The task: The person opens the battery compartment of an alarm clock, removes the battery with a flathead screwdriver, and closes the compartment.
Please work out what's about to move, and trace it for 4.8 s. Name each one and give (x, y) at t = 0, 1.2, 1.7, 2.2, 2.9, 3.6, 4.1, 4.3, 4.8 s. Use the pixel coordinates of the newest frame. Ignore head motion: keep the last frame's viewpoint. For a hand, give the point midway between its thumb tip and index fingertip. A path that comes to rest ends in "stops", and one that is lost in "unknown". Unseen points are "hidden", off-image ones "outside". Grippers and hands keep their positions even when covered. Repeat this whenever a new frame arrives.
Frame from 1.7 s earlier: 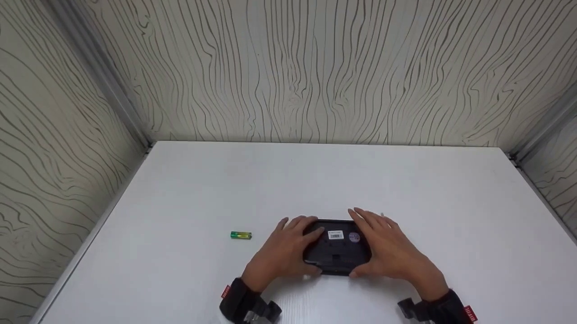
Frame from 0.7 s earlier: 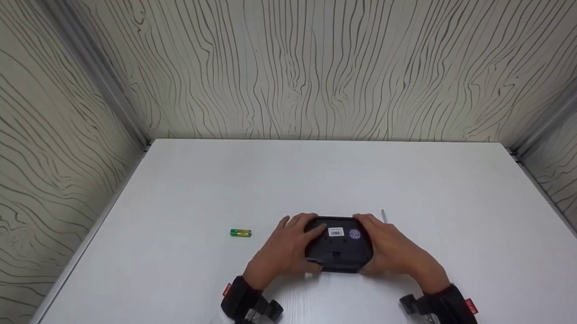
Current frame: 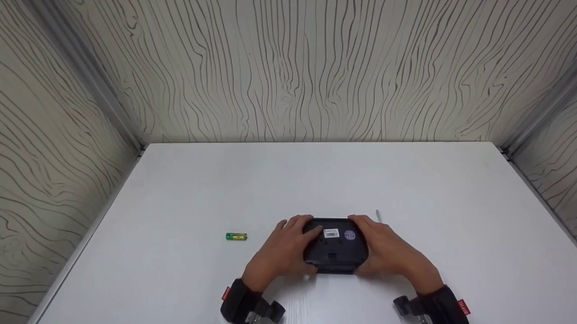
black square alarm clock: (335, 245) (337, 237) (339, 233) (342, 233) (341, 236) (338, 233) (333, 228) stops
left hand: (326, 255) (328, 249) (328, 241) (334, 242) (343, 244) (339, 240) stops
right hand: (357, 251) (363, 238) (365, 239) (366, 240) (356, 246) (355, 239) (361, 234) (361, 235) (358, 240)

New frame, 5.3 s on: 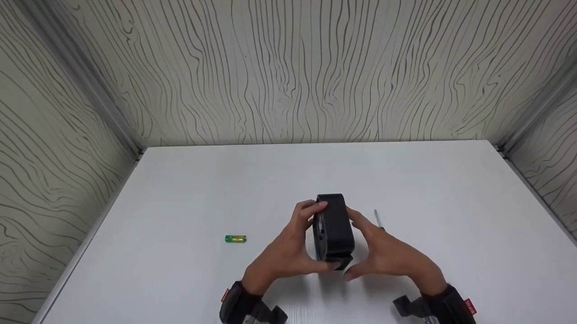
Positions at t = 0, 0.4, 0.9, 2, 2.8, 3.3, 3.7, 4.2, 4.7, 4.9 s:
left hand: (338, 241) (338, 241) (336, 241) (334, 240) (330, 236) (328, 233) (324, 231) (319, 230) stops
right hand: (346, 249) (342, 252) (344, 248) (349, 246) (353, 241) (355, 239) stops

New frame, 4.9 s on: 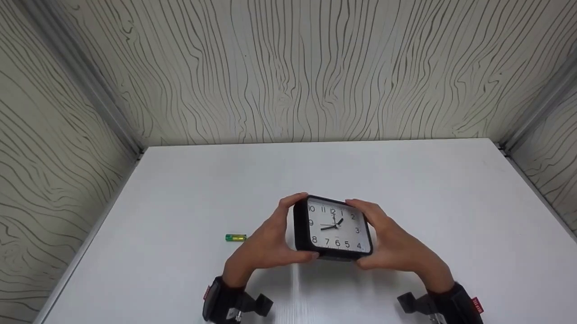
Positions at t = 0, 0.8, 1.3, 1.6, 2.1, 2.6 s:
black square alarm clock: (334, 228) (333, 230) (332, 233) (332, 235) (331, 237) (329, 240)
left hand: (318, 232) (315, 233) (315, 236) (316, 239) (314, 242) (313, 246)
right hand: (358, 240) (358, 239) (356, 241) (354, 243) (351, 246) (348, 249)

